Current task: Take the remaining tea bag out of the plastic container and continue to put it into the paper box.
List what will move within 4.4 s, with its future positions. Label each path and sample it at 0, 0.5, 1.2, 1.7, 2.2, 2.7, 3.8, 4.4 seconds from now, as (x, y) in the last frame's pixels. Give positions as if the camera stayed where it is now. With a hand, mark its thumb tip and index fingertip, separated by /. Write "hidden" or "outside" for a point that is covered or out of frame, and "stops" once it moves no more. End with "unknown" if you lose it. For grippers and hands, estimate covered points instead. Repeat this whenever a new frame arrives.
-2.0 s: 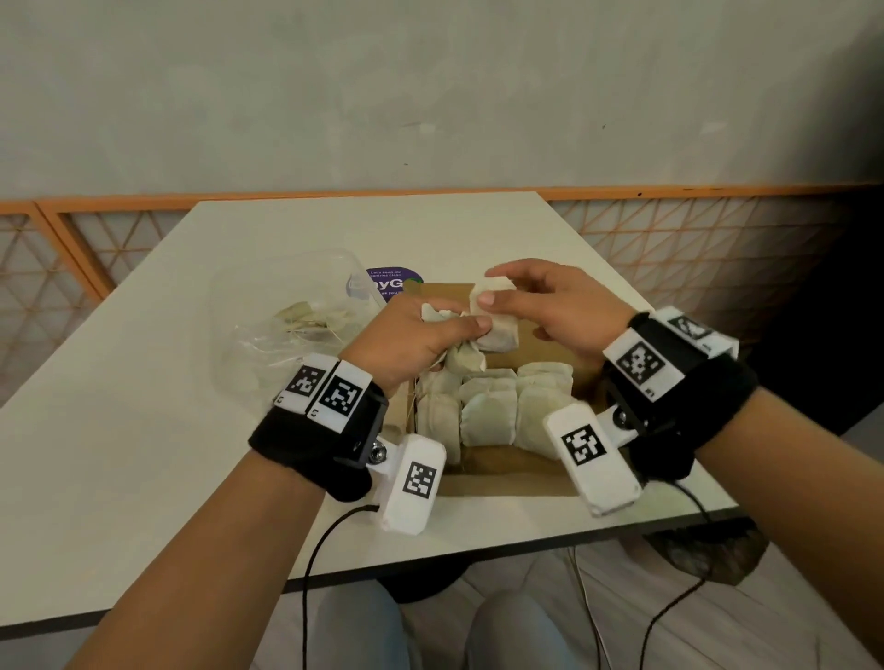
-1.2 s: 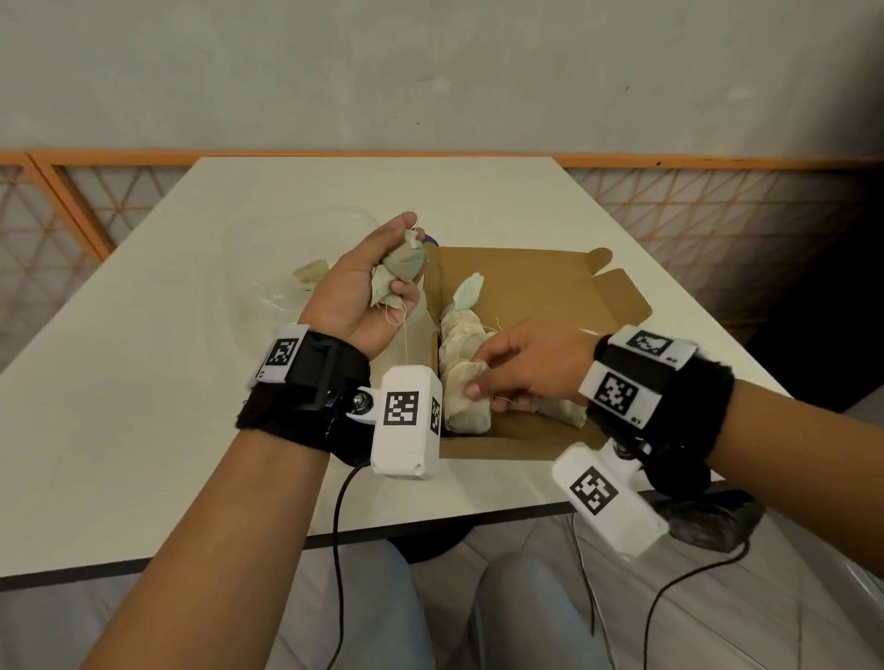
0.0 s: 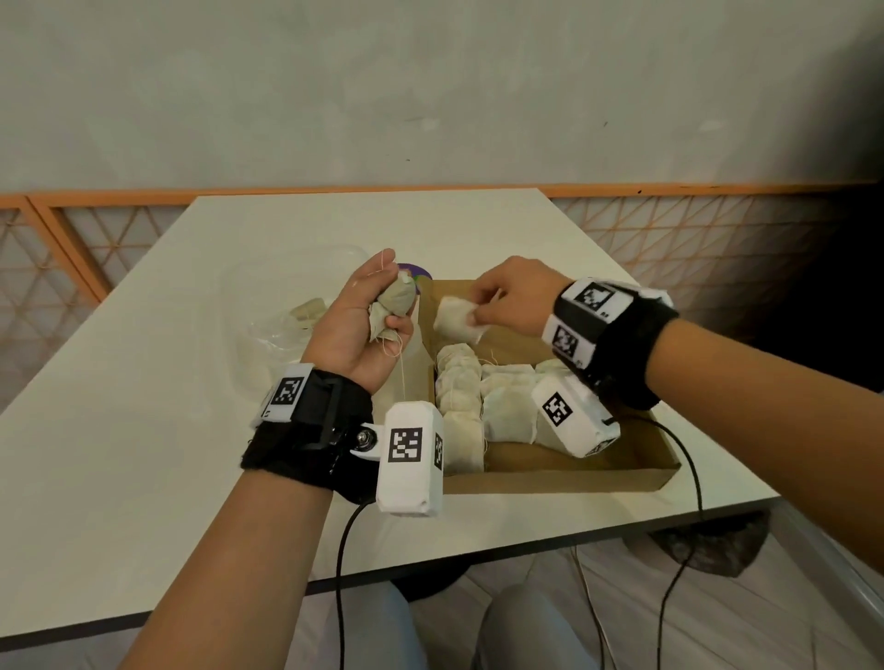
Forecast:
bunch of tea bags: (392, 303) (450, 331) (404, 310) (358, 305) (328, 313) (324, 308) (513, 351) (462, 366)
pale tea bag: (459, 319) (502, 298) (517, 423) hidden hidden hidden (524, 424) (524, 424)
left hand: (397, 270)/(393, 256) (491, 305)/(481, 296) (406, 264)/(428, 266) (356, 267)/(364, 264) (324, 274)/(332, 268) (319, 270)/(330, 264) (572, 355)/(561, 346) (492, 320)/(499, 324)
right hand: (470, 314)/(471, 312) (498, 280)/(497, 277) (517, 391)/(520, 381) (409, 400)/(404, 411) (388, 436)/(384, 428) (369, 415)/(376, 404) (555, 316)/(546, 344) (569, 327)/(589, 339)

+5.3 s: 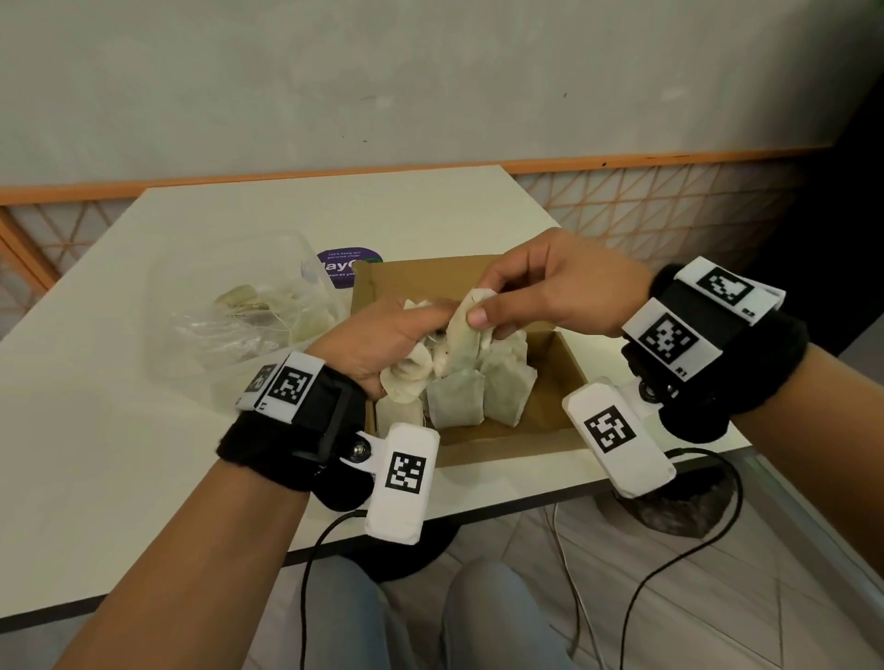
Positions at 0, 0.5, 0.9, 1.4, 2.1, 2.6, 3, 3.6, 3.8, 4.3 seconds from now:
bunch of tea bags: (412, 365) (391, 355) (394, 361) (397, 362) (395, 364) (408, 371) (404, 365) (425, 352) (426, 339) (433, 340)
pale tea bag: (467, 329) (534, 368) (502, 398) (505, 395) (489, 399) stops
pale tea bag: hidden hidden hidden hidden hidden (470, 315) (455, 348) (471, 324) (476, 317) (475, 313)
left hand: (480, 314)/(469, 333) (404, 312)/(400, 328) (412, 319)/(402, 324) (413, 315)/(402, 324) (409, 319)/(400, 326) (414, 313)/(440, 334) (392, 317)/(432, 326) (432, 312)/(453, 323) (433, 327)/(434, 326) (445, 329)/(441, 320)
right hand: (467, 323)/(463, 320) (533, 361)/(527, 355) (508, 381)/(508, 373) (514, 382)/(516, 338) (493, 407)/(493, 419) (454, 315)/(455, 301) (432, 357)/(410, 329) (441, 311)/(449, 338) (468, 301)/(450, 301) (467, 306)/(449, 294)

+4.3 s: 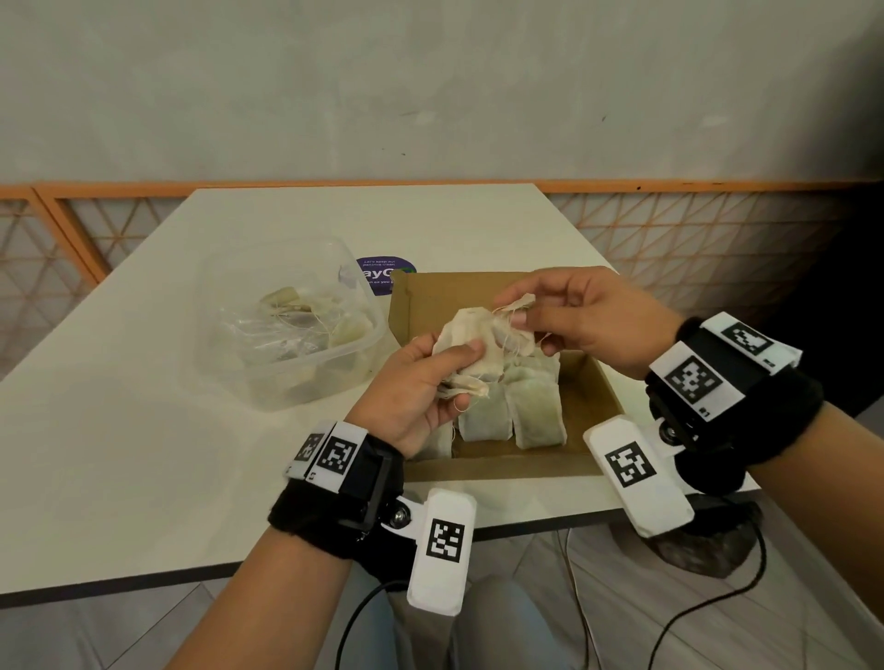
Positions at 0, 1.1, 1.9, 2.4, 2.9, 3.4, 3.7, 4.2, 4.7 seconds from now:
bunch of tea bags: (470, 352) (460, 363) (442, 347) (421, 346) (420, 345) (470, 355) (461, 361) (456, 352) (435, 327)
pale tea bag: (515, 329) (496, 345) (537, 331) (522, 299) (487, 355) (526, 335) (505, 320) (505, 294) (497, 346)
left hand: (482, 342)/(477, 333) (484, 347)/(488, 350) (433, 330)/(446, 334) (417, 325)/(437, 330) (418, 325)/(444, 318) (499, 317)/(504, 340) (482, 329)/(485, 347) (488, 370)/(480, 333) (457, 326)/(447, 303)
right hand: (507, 321)/(491, 308) (466, 330)/(489, 334) (529, 311)/(514, 306) (530, 275)/(519, 275) (501, 332)/(473, 328) (507, 312)/(501, 309) (500, 298)/(495, 290) (507, 275)/(503, 267) (490, 330)/(482, 316)

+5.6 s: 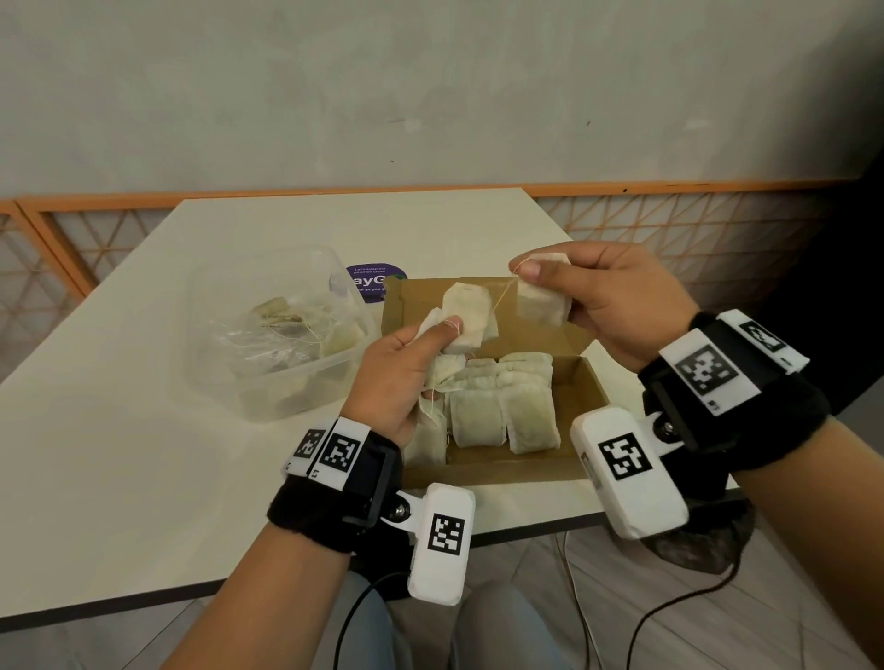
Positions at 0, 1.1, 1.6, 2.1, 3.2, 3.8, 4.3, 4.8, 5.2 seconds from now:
bunch of tea bags: (453, 332) (424, 361) (431, 344) (446, 369) (397, 388) (398, 381) (424, 342) (394, 356) (390, 359)
pale tea bag: (543, 287) (475, 334) (502, 335) (497, 345) (428, 436) stops
left hand: (460, 321)/(467, 328) (443, 322)/(453, 322) (440, 306)/(452, 310) (464, 310)/(482, 331) (404, 343)/(419, 355) (374, 328)/(398, 335) (419, 328)/(437, 327) (407, 345)/(407, 332) (410, 350)/(406, 334)
right hand: (518, 266)/(513, 262) (457, 307)/(460, 296) (471, 320)/(479, 305) (456, 325)/(471, 324) (426, 434)/(429, 427) (428, 378)/(461, 356) (437, 407)/(456, 337) (471, 430)/(487, 454) (437, 458)/(454, 452)

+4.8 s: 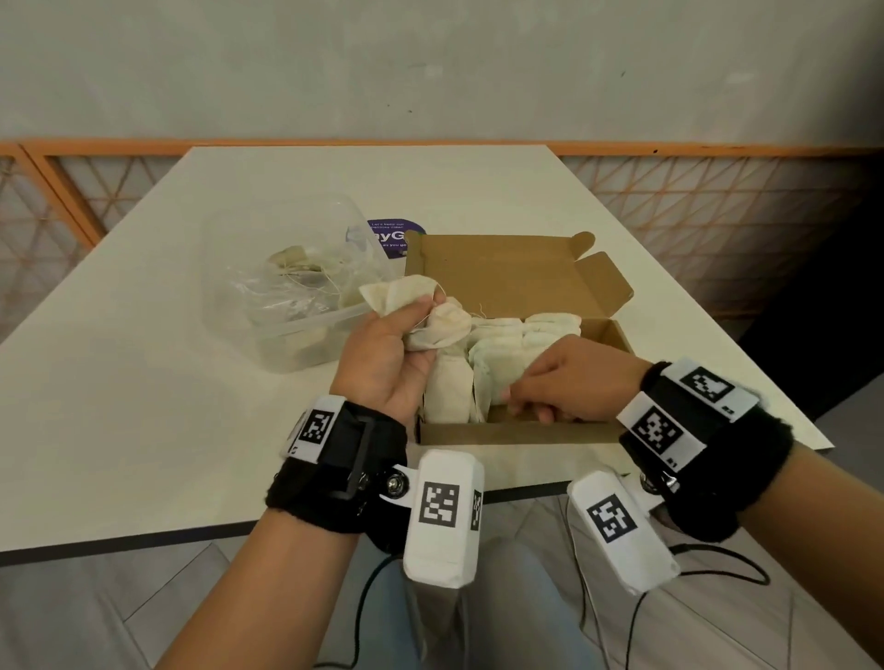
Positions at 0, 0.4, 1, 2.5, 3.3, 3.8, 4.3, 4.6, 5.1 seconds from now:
bunch of tea bags: (418, 309) (414, 313) (417, 317) (393, 295) (387, 275) (413, 310) (407, 314) (411, 313) (413, 301)
pale tea bag: (481, 387) (481, 380) (508, 364) (487, 366) (457, 391) (457, 382) (449, 389) stops
left hand: (432, 298)/(433, 285) (435, 304)/(431, 288) (428, 300)/(426, 285) (391, 271)/(402, 270) (375, 266)/(392, 241) (414, 309)/(426, 286) (407, 315)/(418, 292) (404, 308)/(421, 286) (399, 295)/(423, 273)
right hand: (496, 388)/(511, 413) (461, 414)/(477, 410) (512, 369)/(514, 374) (486, 340)/(482, 332) (473, 403)/(461, 384) (462, 393)/(472, 396) (445, 412)/(462, 415) (447, 403)/(462, 396) (451, 413)/(434, 406)

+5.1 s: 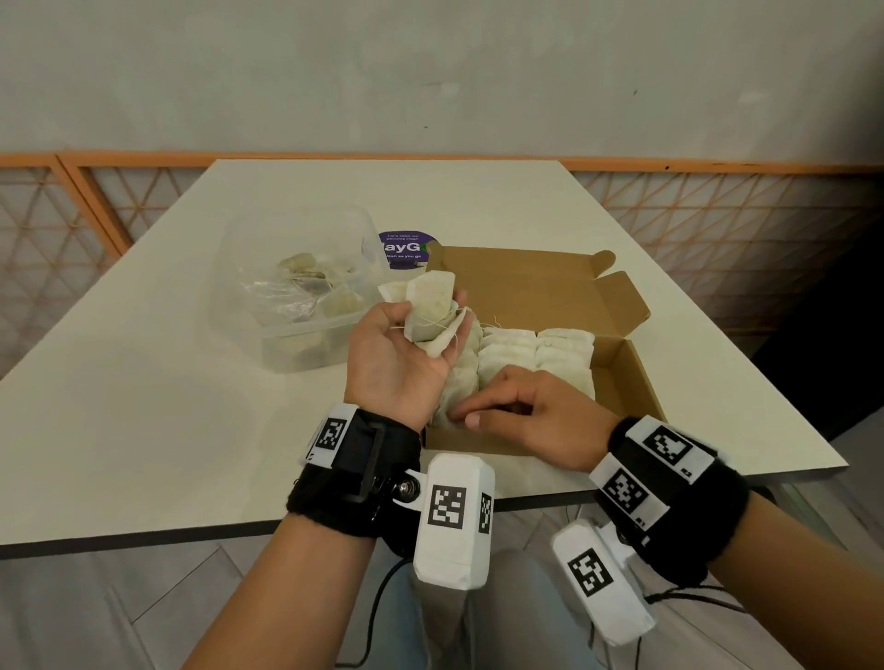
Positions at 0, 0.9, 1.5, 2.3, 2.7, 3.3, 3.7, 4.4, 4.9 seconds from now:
bunch of tea bags: (430, 309) (491, 297) (499, 293) (502, 341) (479, 351) (455, 330) (472, 305) (499, 299) (529, 346)
pale tea bag: hidden hidden (568, 293) (558, 281) (573, 303) (529, 382) (540, 301) (527, 308) (542, 319)
left hand: (416, 303)/(439, 283) (472, 294)/(476, 287) (493, 292)/(500, 271) (520, 322)/(548, 280) (499, 315)/(507, 268) (450, 317)/(453, 288) (461, 309)/(450, 268) (520, 308)/(535, 302) (541, 322)/(570, 326)
right hand: (464, 419)/(447, 412) (502, 303)/(498, 298) (568, 292)/(570, 265) (544, 265)/(545, 263) (561, 290)/(553, 283) (510, 366)/(510, 362) (552, 286)/(535, 289) (514, 275)/(507, 280) (514, 284)/(525, 281)

